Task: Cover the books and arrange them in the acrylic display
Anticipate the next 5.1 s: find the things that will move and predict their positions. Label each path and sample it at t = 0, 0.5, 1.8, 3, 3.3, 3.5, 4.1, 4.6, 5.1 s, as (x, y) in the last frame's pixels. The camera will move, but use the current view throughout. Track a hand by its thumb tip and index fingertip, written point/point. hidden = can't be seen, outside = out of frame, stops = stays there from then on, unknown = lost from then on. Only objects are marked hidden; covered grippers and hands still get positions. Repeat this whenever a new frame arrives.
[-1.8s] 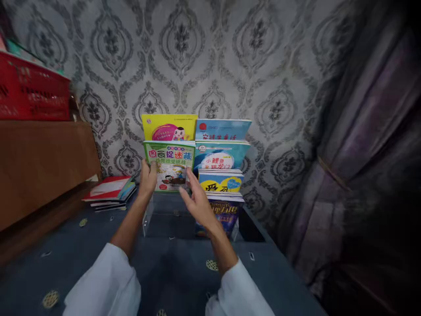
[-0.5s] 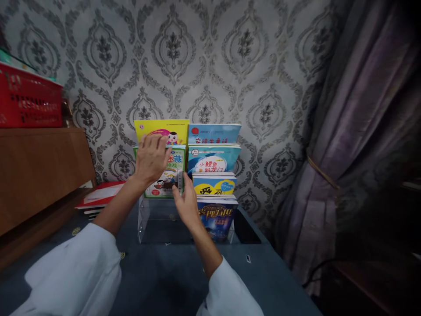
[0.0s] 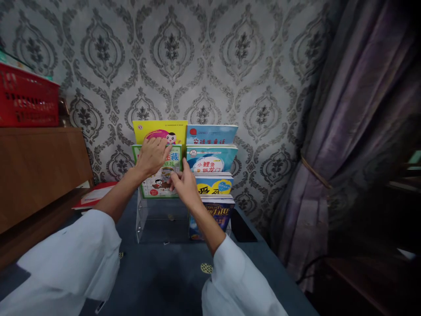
left hand: (171, 146)/(167, 147) (170, 152)/(169, 143) (143, 162)/(141, 166) (140, 168)/(139, 168) (141, 171)/(139, 167) (129, 179)/(130, 175) (112, 208)/(108, 197) (102, 206)/(106, 207) (103, 211)/(104, 211)
right hand: (171, 172)/(178, 156) (167, 175)/(172, 171) (162, 211)/(160, 194) (150, 281)/(144, 278) (150, 280)/(144, 279) stops

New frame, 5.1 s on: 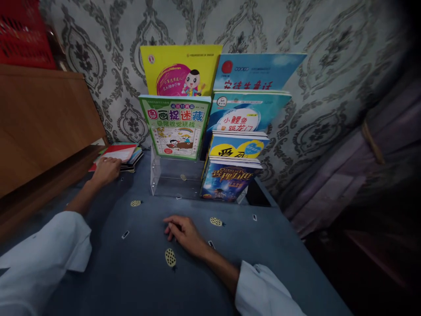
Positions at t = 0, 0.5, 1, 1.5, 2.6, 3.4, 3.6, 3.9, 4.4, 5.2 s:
red picture book: (114, 155) (114, 161) (115, 199) (117, 217) (174, 294) (196, 289) (193, 285) (194, 283) (197, 266) (197, 266)
left hand: (120, 166)/(121, 167) (114, 176)/(123, 165) (114, 219)/(125, 205) (125, 189)/(124, 182) (166, 230)/(172, 213) (180, 233)/(189, 216) (183, 230)/(191, 217) (182, 228)/(183, 211) (135, 212)/(133, 201) (192, 230)/(194, 215)
right hand: (167, 225)/(159, 224) (166, 224)/(160, 224) (167, 224)/(159, 223) (166, 225)/(160, 225) (176, 240)/(169, 228) (202, 236)/(203, 217) (205, 236)/(205, 218) (206, 236)/(204, 218) (209, 235)/(208, 217) (222, 228)/(214, 210)

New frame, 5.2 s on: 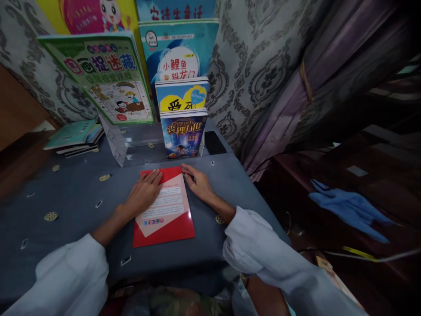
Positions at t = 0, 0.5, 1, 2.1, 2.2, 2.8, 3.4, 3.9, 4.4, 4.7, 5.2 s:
red picture book: (162, 205) (162, 205) (162, 205) (162, 205) (162, 205) (162, 205) (162, 205) (162, 205) (154, 201) (152, 214) (160, 220)
left hand: (161, 184)/(163, 174) (167, 179)/(178, 171) (158, 180)/(163, 171) (145, 182)/(151, 173) (146, 182)/(151, 173) (164, 178)/(168, 169) (177, 211)/(189, 204) (170, 249)/(179, 223) (150, 250)/(156, 234) (138, 252)/(146, 243) (148, 241)/(150, 217)
right hand: (186, 176)/(179, 164) (187, 176)/(181, 165) (186, 176)/(178, 170) (184, 225)/(179, 204) (185, 248)/(179, 213) (182, 229)/(178, 208) (183, 228)/(183, 192) (184, 231)/(177, 203) (138, 197)/(132, 187) (145, 243)/(133, 237) (183, 272)/(165, 240)

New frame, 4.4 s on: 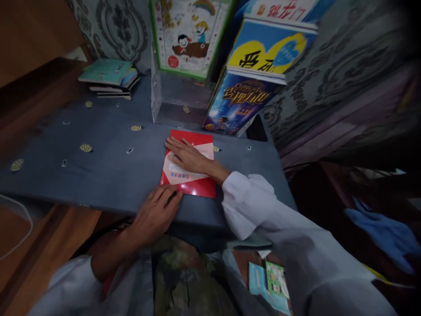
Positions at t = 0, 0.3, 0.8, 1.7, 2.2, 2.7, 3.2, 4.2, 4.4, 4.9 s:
red picture book: (189, 163) (191, 175) (194, 183) (211, 175) (197, 146) (185, 163) stops
left hand: (177, 204)/(183, 193) (170, 202)/(178, 198) (175, 197)/(181, 177) (171, 165)/(179, 166) (174, 133)/(172, 142) (164, 149)/(163, 147) (171, 139)/(175, 135) (200, 141)/(212, 138) (202, 142)/(212, 139) (204, 154)/(215, 158)
right hand: (168, 157)/(163, 146) (171, 198)/(159, 189) (201, 230)/(191, 201) (229, 182)/(218, 171) (215, 159)/(208, 149) (209, 169)/(204, 160) (211, 149)/(205, 140) (216, 148)/(218, 130) (216, 146)/(218, 127) (215, 147)/(210, 133)

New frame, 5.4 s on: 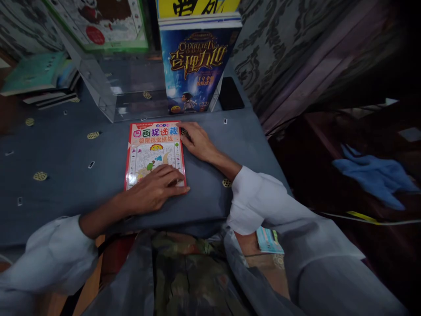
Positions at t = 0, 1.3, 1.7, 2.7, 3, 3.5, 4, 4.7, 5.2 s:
left hand: (174, 188)/(192, 191) (132, 123)/(142, 117) (147, 135)/(151, 125) (144, 138)/(143, 127) (138, 139)/(144, 126) (140, 137)/(143, 126) (157, 138)/(159, 125) (174, 155)/(182, 141) (172, 146)/(181, 133)
right hand: (179, 135)/(172, 126) (131, 164)/(118, 160) (125, 210)/(112, 201) (153, 189)/(143, 171) (145, 146)/(141, 133) (162, 140)/(163, 125) (174, 125)/(169, 117) (173, 127)/(168, 118) (169, 125)/(163, 119)

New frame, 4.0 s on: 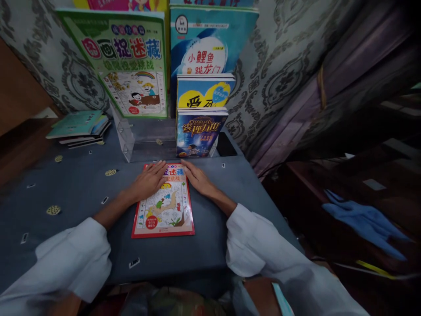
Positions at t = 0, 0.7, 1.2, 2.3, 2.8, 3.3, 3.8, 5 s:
red picture book: (164, 198) (164, 198) (164, 198) (164, 198) (164, 198) (161, 193) (161, 197) (147, 175)
left hand: (166, 177)/(168, 166) (181, 193)/(188, 181) (180, 186)/(187, 174) (182, 216)/(193, 210) (156, 186)/(157, 172) (159, 219)/(154, 197) (140, 176)/(143, 175) (123, 177)/(130, 175)
right hand: (182, 168)/(177, 160) (182, 169)/(176, 161) (178, 167)/(172, 161) (181, 183)/(174, 173) (183, 184)/(175, 174) (181, 216)/(176, 197) (182, 198)/(177, 191) (170, 181)/(168, 172)

